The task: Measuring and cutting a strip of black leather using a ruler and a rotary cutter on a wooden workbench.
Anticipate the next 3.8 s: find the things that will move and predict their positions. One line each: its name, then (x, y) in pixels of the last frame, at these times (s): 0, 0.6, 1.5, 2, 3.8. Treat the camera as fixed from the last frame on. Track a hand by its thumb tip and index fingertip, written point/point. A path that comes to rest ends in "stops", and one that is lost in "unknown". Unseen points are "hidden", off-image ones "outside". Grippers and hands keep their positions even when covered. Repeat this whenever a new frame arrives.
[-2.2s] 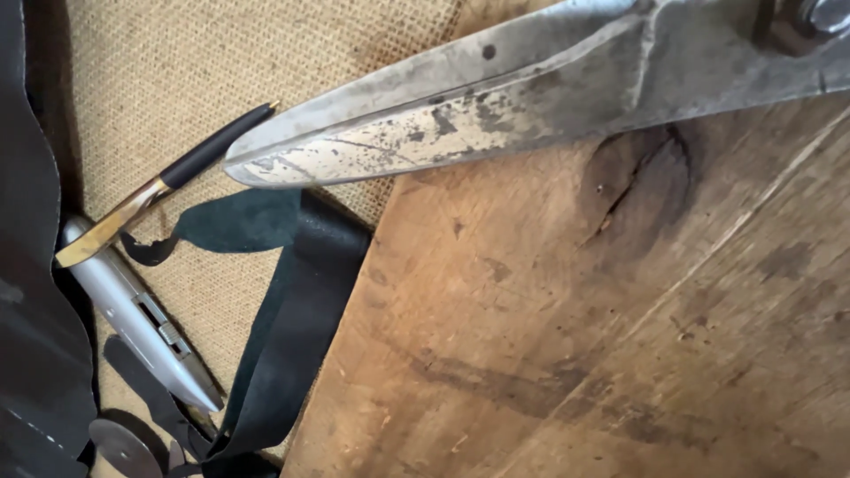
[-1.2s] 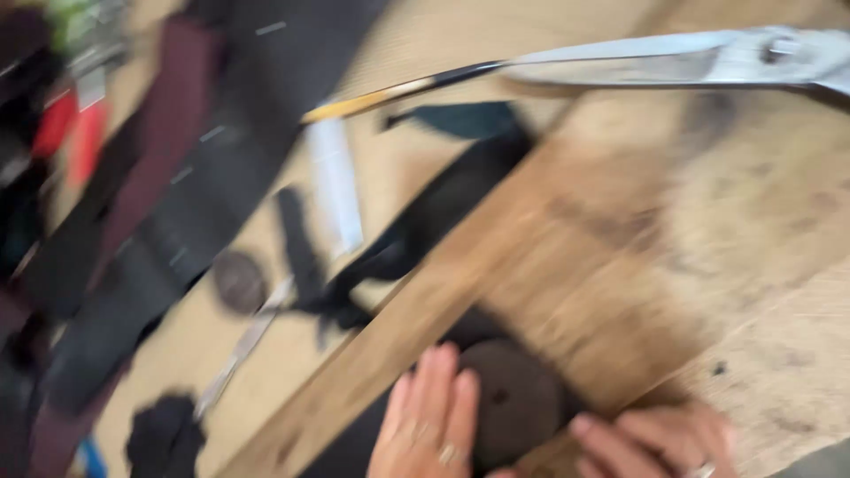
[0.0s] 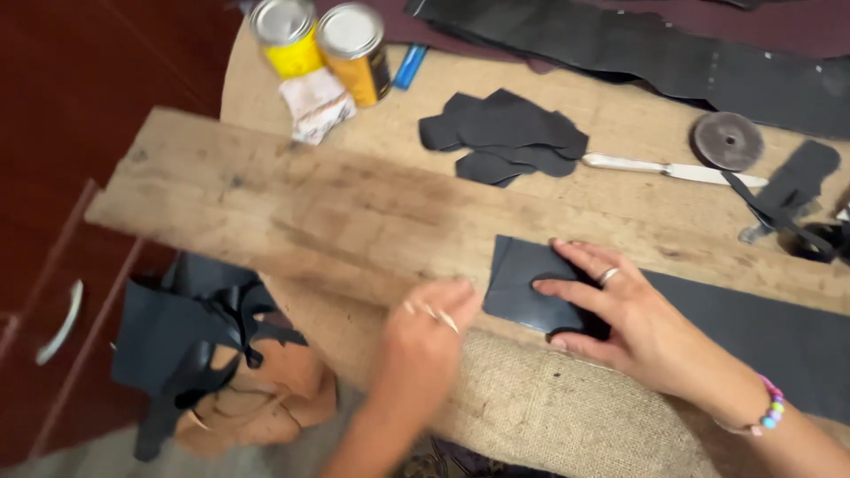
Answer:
short black leather strip: (717, 332) (723, 329) (677, 320) stops
left hand: (455, 316)/(482, 294) (492, 313)/(505, 283) (658, 356)/(654, 286) (636, 329)/(575, 250) (623, 336)/(564, 255)
right hand: (554, 343)/(535, 290) (553, 346)/(536, 295) (715, 362)/(718, 300) (722, 374)/(701, 315) outside

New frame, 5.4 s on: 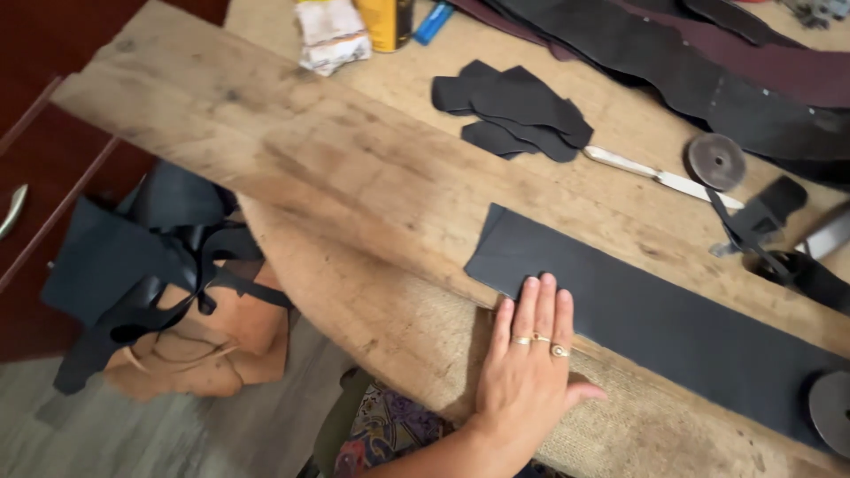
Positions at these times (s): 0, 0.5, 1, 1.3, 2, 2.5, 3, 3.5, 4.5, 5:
metal ruler: hidden (547, 242) (542, 225) (542, 227) (540, 226) (538, 222) (532, 211) (532, 210) (540, 208) (541, 209)
black and gold pen: hidden (615, 115) (567, 105) (561, 106) (557, 108) (554, 111) (422, 153) (447, 154) (471, 121) (466, 116)
left hand: (606, 397)/(565, 292) (614, 392)/(566, 286) (626, 372)/(543, 261) (628, 366)/(541, 261) (632, 374)/(543, 261) (618, 385)/(549, 263) (610, 378)/(550, 258) stops

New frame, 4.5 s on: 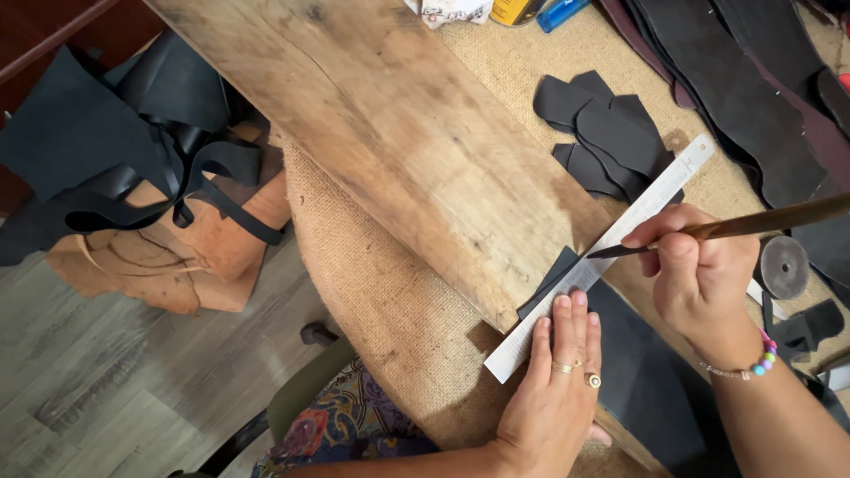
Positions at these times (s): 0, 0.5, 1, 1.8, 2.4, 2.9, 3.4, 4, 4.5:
metal ruler: (598, 258) (599, 258) (604, 256) (605, 253) (608, 253) (607, 260) (646, 294) (778, 265) (656, 346)
black and gold pen: (717, 230) (717, 224) (675, 268) (655, 294) (653, 287) (691, 193) (774, 297) outside (736, 268)
left hand: (605, 440)/(598, 314) (606, 441)/(599, 314) (606, 442)/(598, 312) (607, 442)/(603, 324) (608, 446)/(601, 317) (606, 423)/(601, 318) (630, 464)/(638, 434) outside (554, 445)/outside
right hand: (681, 233)/(630, 243) (668, 231)/(622, 247) (611, 282)/(583, 290) (597, 309)/(560, 313) (600, 307)/(561, 314) (703, 210)/(674, 218) (754, 252)/(741, 247) (841, 350)/outside (681, 245)/(708, 257)

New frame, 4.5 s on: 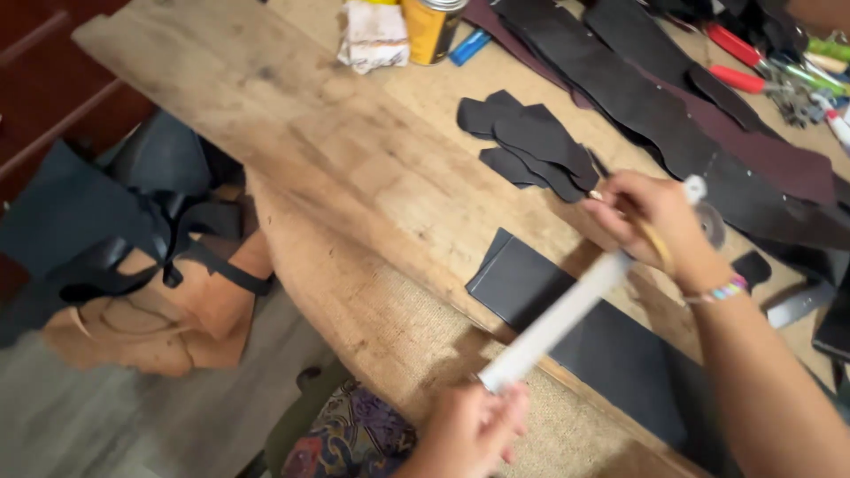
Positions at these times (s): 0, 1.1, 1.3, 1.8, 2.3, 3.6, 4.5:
metal ruler: (584, 292) (524, 247) (524, 246) (523, 245) (524, 245) (523, 241) (530, 237)
black and gold pen: (632, 215) (576, 196) (576, 195) (573, 195) (571, 196) (596, 194) (563, 237)
left hand: (516, 398)/(514, 434) (588, 396)/(532, 294) (586, 395)/(532, 293) (569, 384)/(531, 292) (570, 398)/(534, 292) (538, 326)/(533, 287) (555, 334)/(540, 282)
right hand: (588, 205)/(610, 211) (553, 226)/(548, 203) (551, 223)/(548, 203) (551, 221)/(545, 204) (550, 217)/(544, 203) (559, 202)/(544, 217) (521, 246)/(507, 263)

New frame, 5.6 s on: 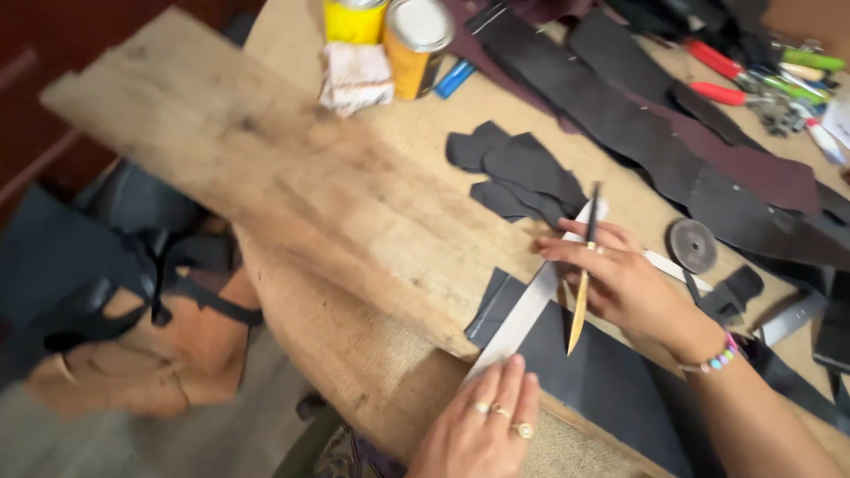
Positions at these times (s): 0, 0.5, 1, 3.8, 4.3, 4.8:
metal ruler: (534, 303) (589, 313) (690, 227) (699, 279) stops
black and gold pen: (584, 272) (681, 288) (737, 322) hidden (786, 372) (786, 372)
left hand: (524, 405)/(533, 379) (535, 468)/(528, 467) (504, 333)/(510, 307) unknown
right hand: (569, 280)/(546, 257) (650, 331)/(649, 273) (734, 306)/(746, 283) outside unknown

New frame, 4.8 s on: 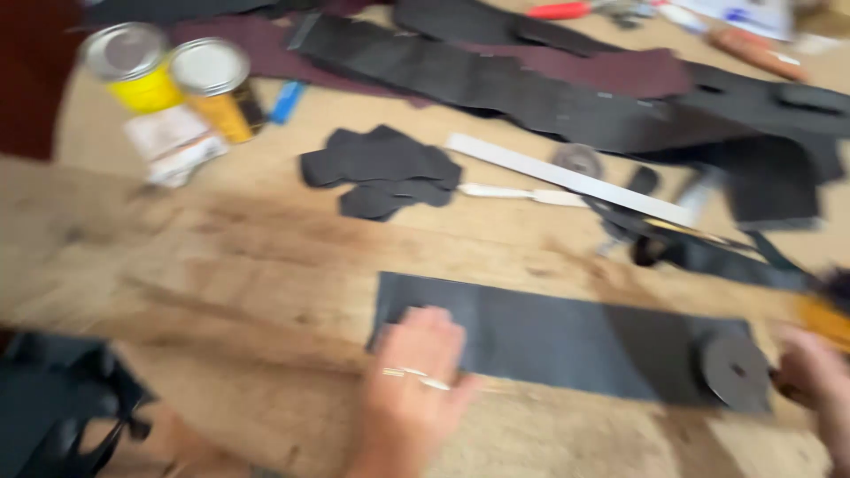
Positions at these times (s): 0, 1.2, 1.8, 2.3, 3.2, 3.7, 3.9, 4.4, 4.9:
short black leather strip: (558, 339) (555, 332) (403, 291) (829, 351) (553, 342) (526, 333) (534, 344) (551, 355) (515, 343)
yellow rotary cutter: hidden (757, 365) (724, 333) hidden outside outside outside hidden hidden
round metal disc weight: (733, 369) (733, 373) (684, 327) (681, 312) (681, 312) (681, 312) (681, 312) (681, 312) hidden
left hand: (476, 372)/(450, 329) (388, 304)/(373, 267) (145, 189)/(74, 86) unknown

